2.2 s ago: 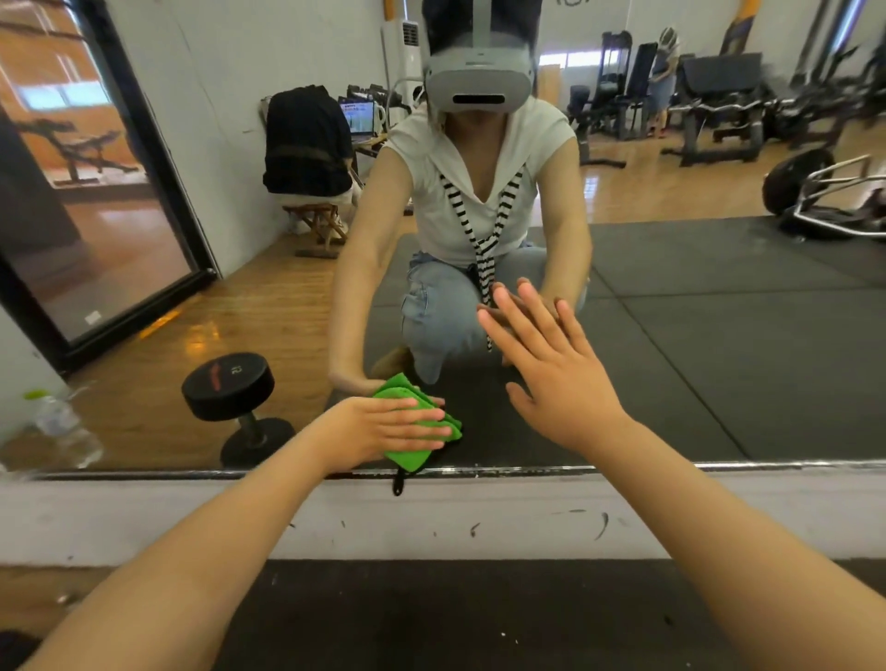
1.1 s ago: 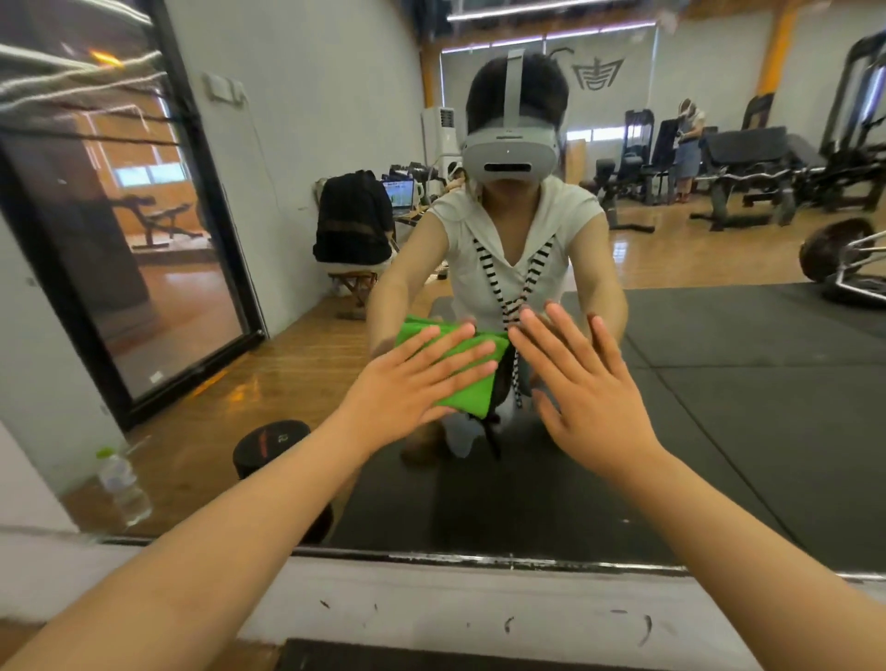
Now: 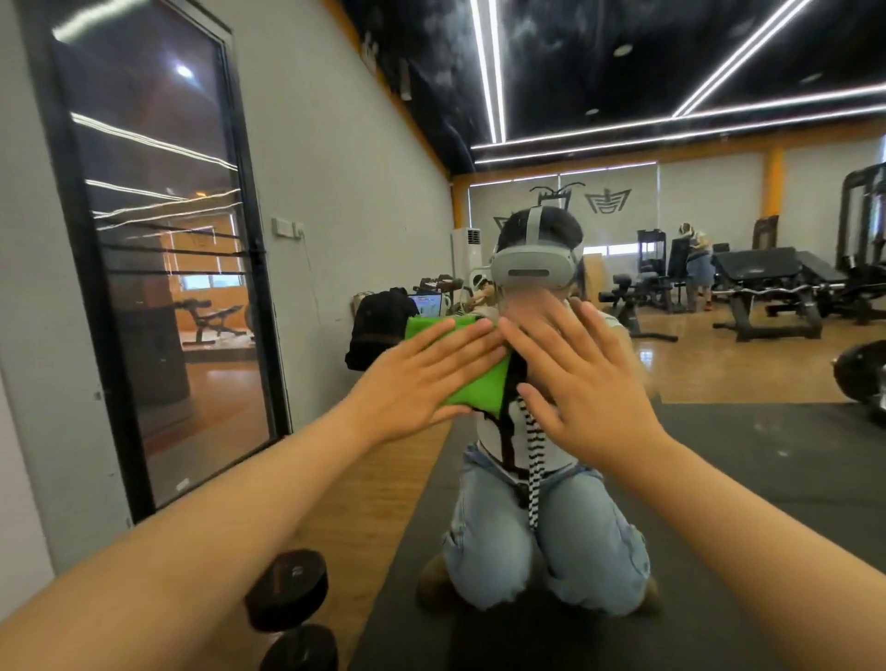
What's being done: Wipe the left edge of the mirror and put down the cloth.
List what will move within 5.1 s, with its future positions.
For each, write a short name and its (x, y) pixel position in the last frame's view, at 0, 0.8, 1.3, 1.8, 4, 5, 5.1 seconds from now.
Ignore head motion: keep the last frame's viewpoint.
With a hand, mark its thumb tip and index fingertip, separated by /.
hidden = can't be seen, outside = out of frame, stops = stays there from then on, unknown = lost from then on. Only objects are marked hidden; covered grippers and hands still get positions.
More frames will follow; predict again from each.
green cloth with black trim: (460, 365) (344, 312) (284, 317) (329, 382) outside outside outside
left hand: (477, 401)/(497, 336) (368, 345)/(346, 280) (321, 333)/(270, 283) (360, 394)/(313, 348) (424, 638)/(379, 666) (386, 668)/outside outside
right hand: (522, 373)/(510, 311) (409, 311)/(396, 255) (416, 308)/(405, 252) (417, 310)/(405, 254) (358, 440)/(326, 404) (370, 468)/(340, 430) (370, 469)/(340, 431)

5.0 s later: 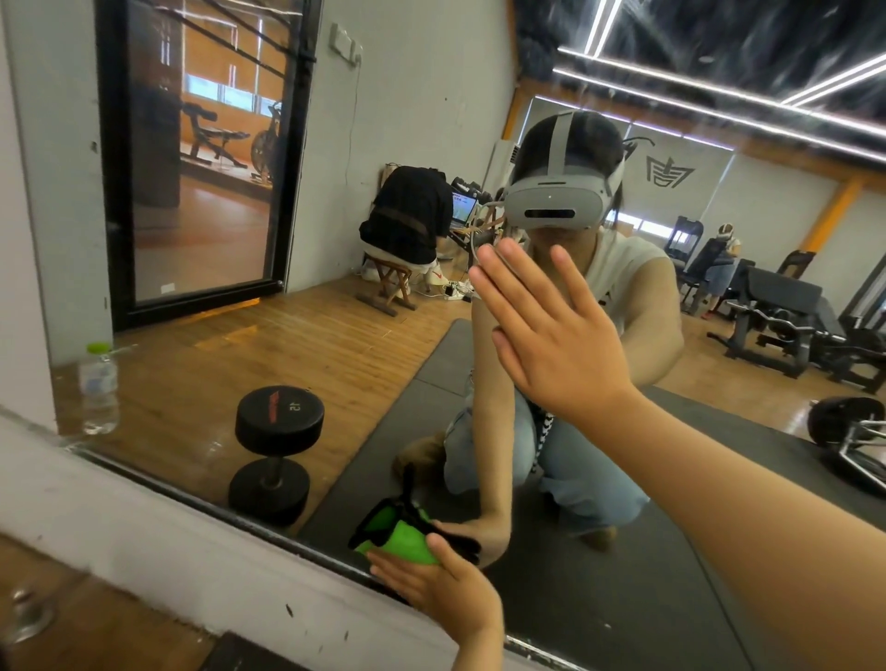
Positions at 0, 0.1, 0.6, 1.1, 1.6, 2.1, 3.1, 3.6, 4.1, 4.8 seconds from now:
green cloth with black trim: (401, 542) (362, 534) (338, 491) (335, 487) (282, 454) (231, 478) (205, 462) (257, 452) (361, 460) (360, 336)
left hand: (426, 529)/(373, 546) (383, 523)/(336, 546) (363, 494)/(315, 506) (359, 489)/(301, 489) (299, 457)/(252, 460) (241, 474)/(208, 495) (221, 461)/(182, 481) (283, 442)/(224, 442) (377, 481)/(383, 435) (394, 366)/(381, 303)
right hand: (499, 316)/(484, 254) (498, 317)/(483, 255) (496, 318)/(483, 254) (496, 318)/(483, 255) (497, 317)/(482, 254) (496, 316)/(482, 254) (445, 278)/(423, 222) stops

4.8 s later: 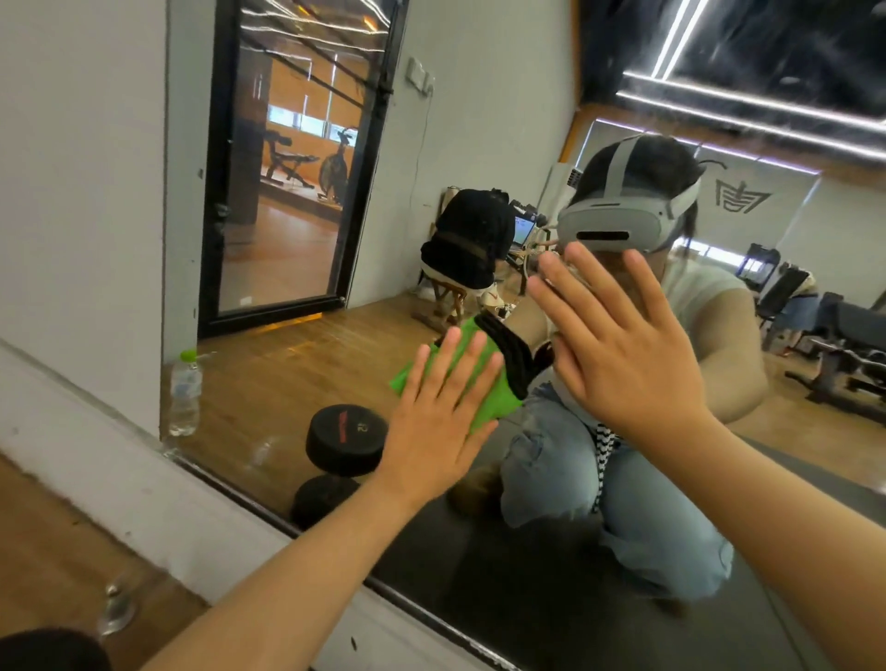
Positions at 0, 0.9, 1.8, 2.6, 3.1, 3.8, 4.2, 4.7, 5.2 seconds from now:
green cloth with black trim: (464, 375) (462, 220) (468, 136) (464, 256) (346, 384) (388, 497) (382, 529) (351, 518) (324, 502)
left hand: (497, 408)/(489, 342) (486, 247)/(497, 172) (503, 165)/(477, 83) (492, 295)/(479, 217) (378, 398)/(321, 367) (411, 505)/(351, 481) (408, 527)/(357, 537) (376, 518)/(318, 524) (349, 498)/(297, 508)

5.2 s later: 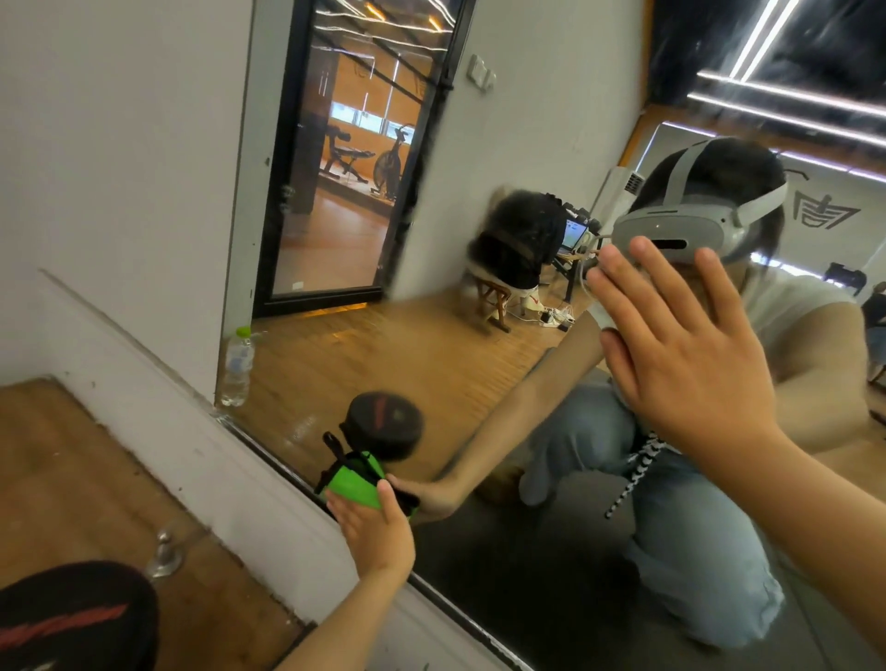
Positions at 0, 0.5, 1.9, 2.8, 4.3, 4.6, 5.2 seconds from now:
green cloth with black trim: (356, 483) (360, 488) (353, 459) (327, 449) (444, 333) (437, 207) (505, 144)
left hand: (380, 481)/(330, 485) (382, 490)/(326, 497) (372, 462)/(326, 465) (351, 453)/(300, 456) (471, 367)/(466, 302) (471, 223)/(439, 159) (521, 184)/(545, 110)
right hand: (610, 321)/(611, 254) (609, 322)/(609, 257) (612, 318)/(609, 252) (518, 341)/(512, 278) (557, 310)/(547, 242) (563, 296)/(569, 223) (581, 259)/(590, 195)

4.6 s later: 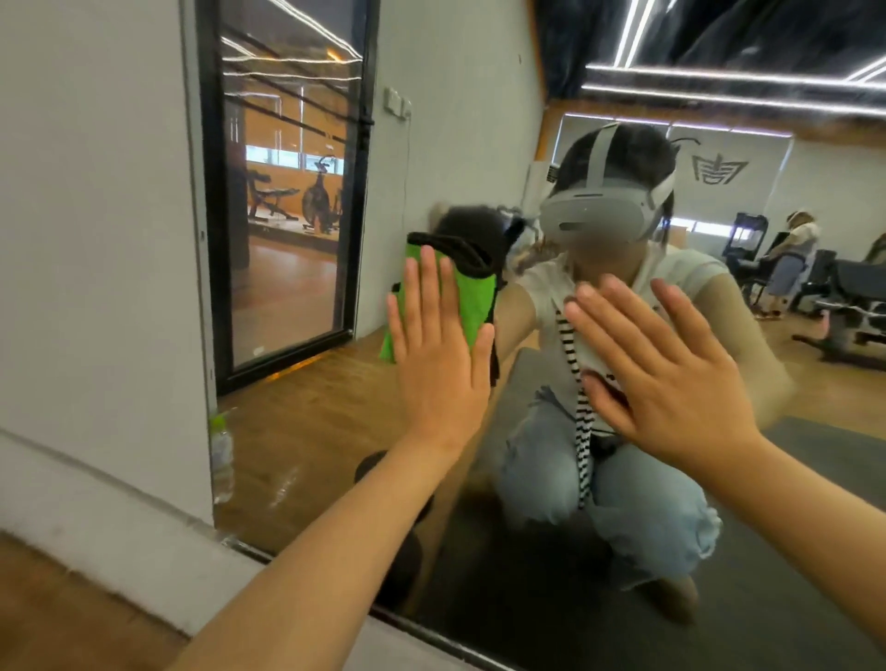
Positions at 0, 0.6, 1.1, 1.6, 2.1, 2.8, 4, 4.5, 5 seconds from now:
green cloth with black trim: (443, 297) (499, 225) (513, 172) (561, 70) (532, 115) (400, 112) (284, 49) (242, 14) (300, 118)
left hand: (482, 308)/(435, 250) (525, 261)/(531, 185) (545, 216)/(539, 128) (602, 117)/(591, 17) (544, 163)/(562, 68) (435, 129)/(377, 51) (310, 67)/outside (281, 23)/outside (323, 152)/(287, 74)
right hand: (586, 358)/(581, 291) (601, 325)/(595, 262) (633, 244)/(632, 161) (630, 244)/(633, 163) (634, 243)/(633, 161) (631, 242)/(634, 159) (553, 160)/(564, 69) stops

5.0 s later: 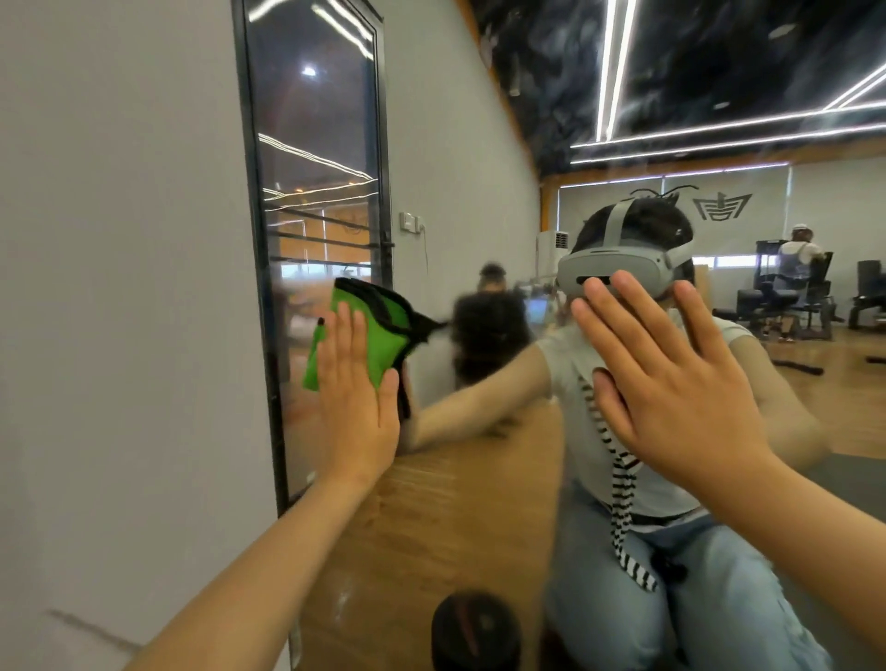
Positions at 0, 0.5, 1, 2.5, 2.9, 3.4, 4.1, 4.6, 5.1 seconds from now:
green cloth with black trim: (360, 339) (373, 397) (352, 520) (351, 575) (447, 441) (518, 582) (519, 639) outside (487, 670)
left hand: (383, 362)/(346, 306) (391, 426)/(360, 373) (376, 536)/(332, 494) (380, 584)/(323, 571) (484, 460)/(441, 409) (556, 617)/(536, 557) outside/(521, 611) outside/(562, 666) outside/(471, 645)
right hand: (598, 357)/(592, 287) (601, 357)/(595, 288) (593, 425)/(578, 359) (582, 499)/(570, 436) (584, 498)/(569, 434) (574, 506)/(556, 442) stops

